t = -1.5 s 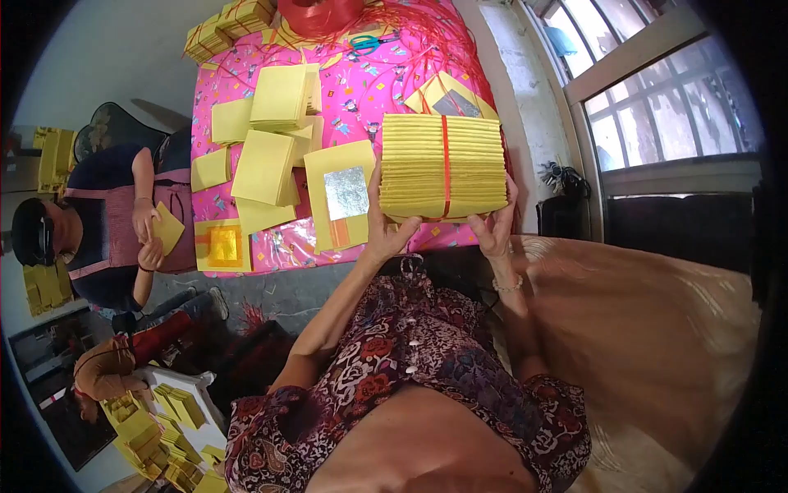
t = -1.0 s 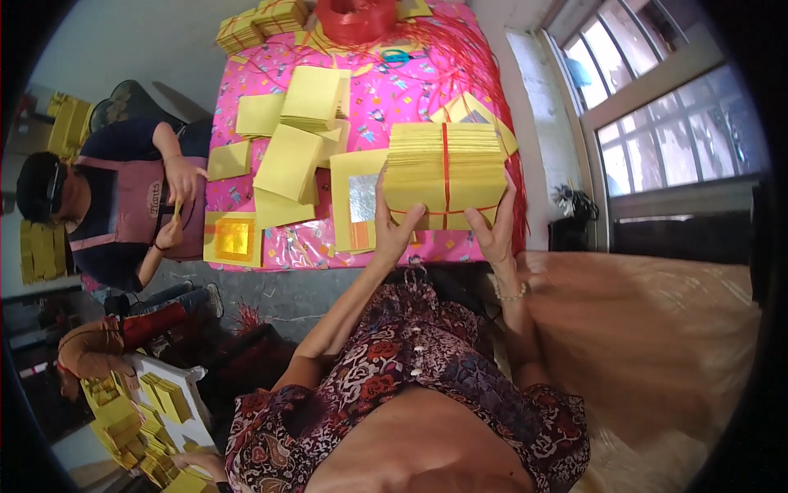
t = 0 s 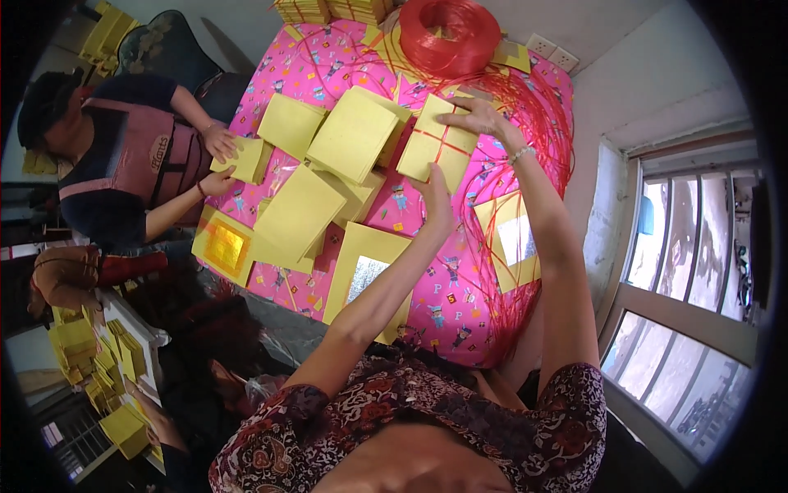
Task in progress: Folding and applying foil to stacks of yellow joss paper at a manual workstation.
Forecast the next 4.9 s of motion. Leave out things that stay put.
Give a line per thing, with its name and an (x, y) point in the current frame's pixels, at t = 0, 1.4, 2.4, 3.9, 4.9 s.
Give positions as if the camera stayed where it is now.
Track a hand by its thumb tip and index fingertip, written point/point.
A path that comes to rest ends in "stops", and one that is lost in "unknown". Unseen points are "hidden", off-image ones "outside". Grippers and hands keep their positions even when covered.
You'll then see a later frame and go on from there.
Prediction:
yellow joss paper bundle tied with red string: (440, 144) (426, 159) hidden hidden hidden
batch of yellow joss paper sheets with silver foil: (366, 279) (366, 279) (366, 279) (387, 273) (380, 281)
left hand: (431, 164)/(412, 170) (349, 274)/(341, 252) (365, 289)/(375, 267) (368, 276)/(367, 272) (356, 256)/(360, 247)
right hand: (439, 119)/(449, 102) (394, 313)/(401, 290) (398, 301)/(408, 274) (399, 286)/(406, 283) (420, 278)/(418, 266)

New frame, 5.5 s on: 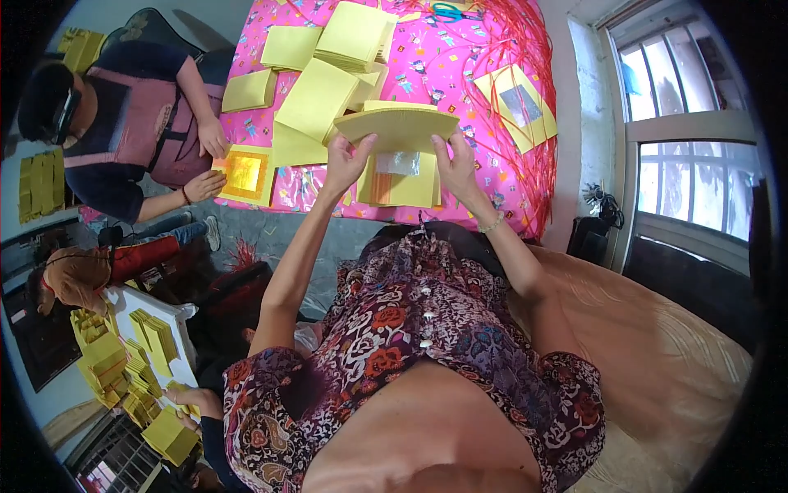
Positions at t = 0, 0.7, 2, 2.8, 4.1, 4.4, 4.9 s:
batch of yellow joss paper sheets with silver foil: (396, 126) (399, 150) (396, 162) (398, 164) (398, 143) stops
left hand: (373, 136)/(372, 125) (376, 196)/(381, 178) (376, 173)/(352, 159) (376, 174)/(353, 160) (395, 169)/(379, 154) (397, 171)/(379, 154) (397, 176)/(379, 159)
right hand: (435, 137)/(436, 125) (439, 180)/(428, 176) (425, 177)/(437, 183) (427, 176)/(440, 185) (421, 159)/(435, 169) (417, 167)/(440, 159) (421, 178)/(437, 172)

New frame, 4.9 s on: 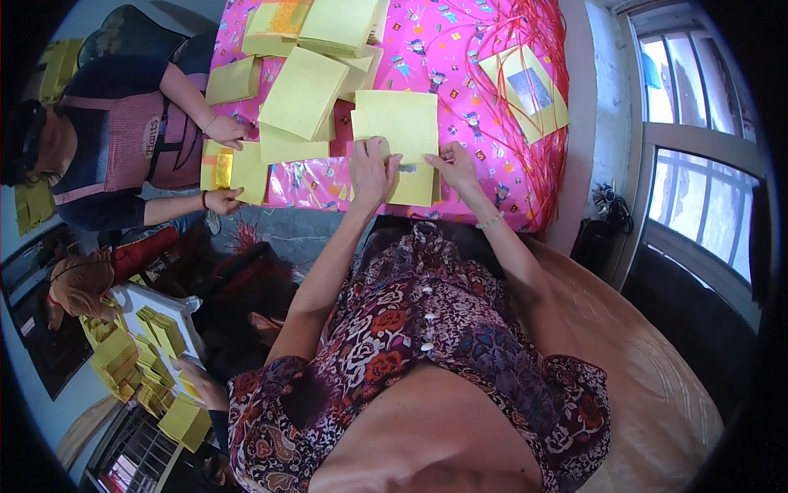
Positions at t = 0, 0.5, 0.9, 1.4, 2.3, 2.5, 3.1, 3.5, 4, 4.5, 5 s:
batch of yellow joss paper sheets with silver foil: (396, 127) (398, 126) (398, 125) (397, 125) (396, 127) (397, 128) (395, 132) (399, 131) (406, 129) (487, 124) (484, 132)
left hand: (398, 157)/(380, 140) (396, 156)/(379, 139) (398, 154)/(381, 137) (398, 150)/(381, 133) (368, 157)/(362, 141) (369, 156)/(362, 140) (390, 168)/(371, 139) (395, 168)/(371, 131) (394, 169)/(373, 133) (390, 170)/(376, 144) (386, 192)/(381, 168)
right hand: (423, 158)/(440, 151) (410, 160)/(439, 138) (423, 155)/(440, 148) (415, 153)/(424, 140) (409, 160)/(418, 145) (413, 153)/(425, 142) (426, 147)/(438, 141) (425, 146)/(435, 142) (431, 141)/(446, 138) (508, 143)/(511, 142) (501, 143)/(520, 136)

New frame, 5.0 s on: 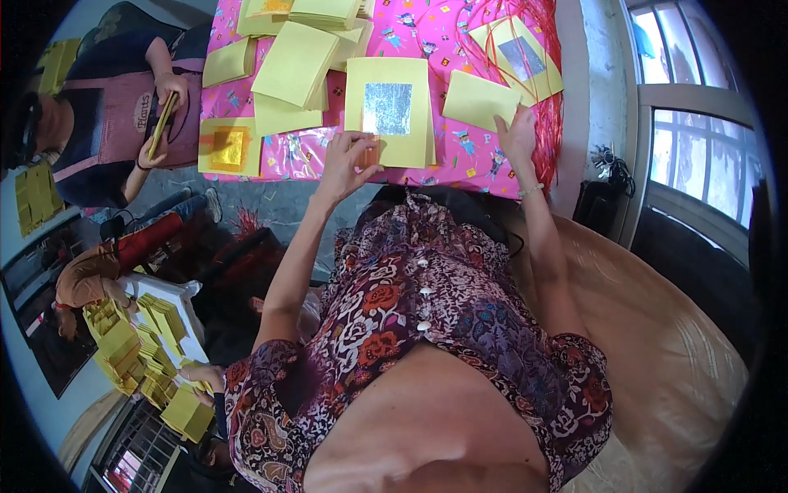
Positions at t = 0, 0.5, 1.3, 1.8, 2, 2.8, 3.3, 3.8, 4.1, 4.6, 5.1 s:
left hand: (379, 165)/(373, 140) (371, 163)/(375, 149) (372, 146)/(372, 145) (354, 147)/(358, 115) (358, 120)/(353, 107) (356, 119)/(343, 106) (351, 122)/(330, 102) (355, 122)/(344, 104) (355, 121)/(343, 104) (354, 116)/(341, 99) (354, 113)/(344, 102)
right hand: (498, 115)/(518, 107) (408, 166)/(407, 145) (404, 153)/(415, 145) (407, 139)/(415, 132) (407, 135)/(411, 126) (410, 122)/(428, 129) (409, 122)/(429, 132) (410, 124)/(429, 133) (410, 124)/(430, 132) (409, 121)/(427, 130) (408, 115)/(425, 123)

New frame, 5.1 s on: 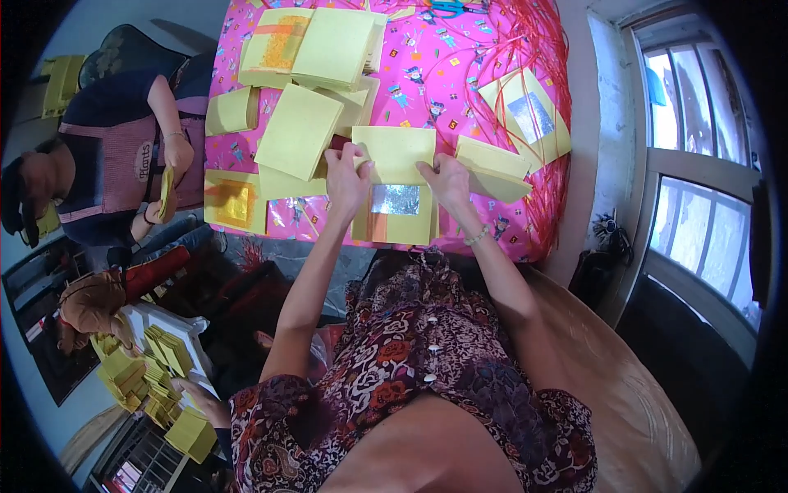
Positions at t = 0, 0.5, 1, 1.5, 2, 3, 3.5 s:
left hand: (367, 163)/(357, 152) (390, 162)/(377, 148) (396, 161)/(379, 145) (393, 173)/(376, 154) (391, 177)/(372, 157) (376, 170)/(368, 154) (370, 169)/(369, 155)
right hand: (418, 166)/(435, 174) (419, 155)/(436, 160) (420, 159)/(432, 149) (414, 177)/(423, 172) (418, 183)/(424, 178) (407, 173)/(415, 163) (400, 172)/(416, 158)

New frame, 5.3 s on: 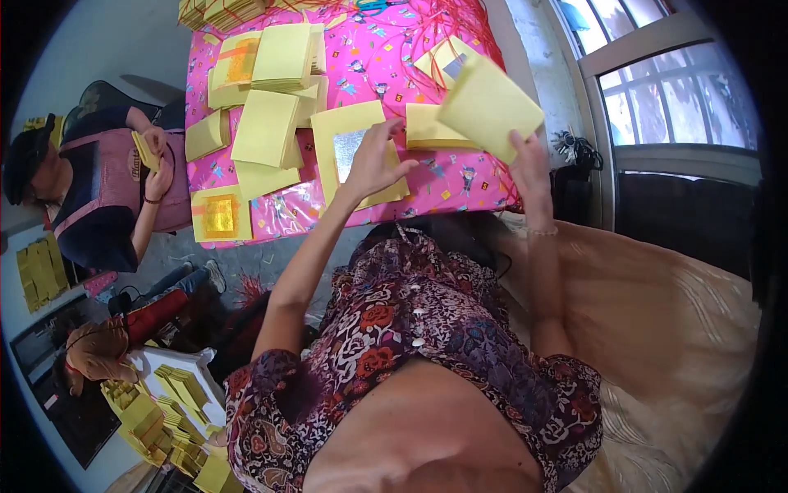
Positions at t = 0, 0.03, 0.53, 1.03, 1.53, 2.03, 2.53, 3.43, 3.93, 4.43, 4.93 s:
batch of yellow joss paper sheets with silver foil: (490, 108) (500, 112) (461, 154) (442, 140) (435, 140) (432, 139) (433, 138) (433, 134) (437, 126) stops
left hand: (414, 164)/(400, 121) (415, 165)/(405, 122) (410, 135)/(412, 120) (407, 125)/(416, 115) (399, 122)/(403, 120) (415, 137)/(404, 107) (415, 136)/(405, 107) (423, 158)/(421, 143) (372, 186)/(366, 171) (365, 212)/(362, 192) (364, 193)/(363, 191)
right hand: (510, 132)/(506, 113) (520, 134)/(514, 115) (484, 162)/(479, 148) (460, 147)/(457, 138) (453, 143)/(452, 137) (449, 142)/(449, 136) (438, 157)/(454, 130) (437, 156)/(451, 127) (435, 148)/(442, 127) (394, 206)/(390, 187) (390, 186)/(396, 183)

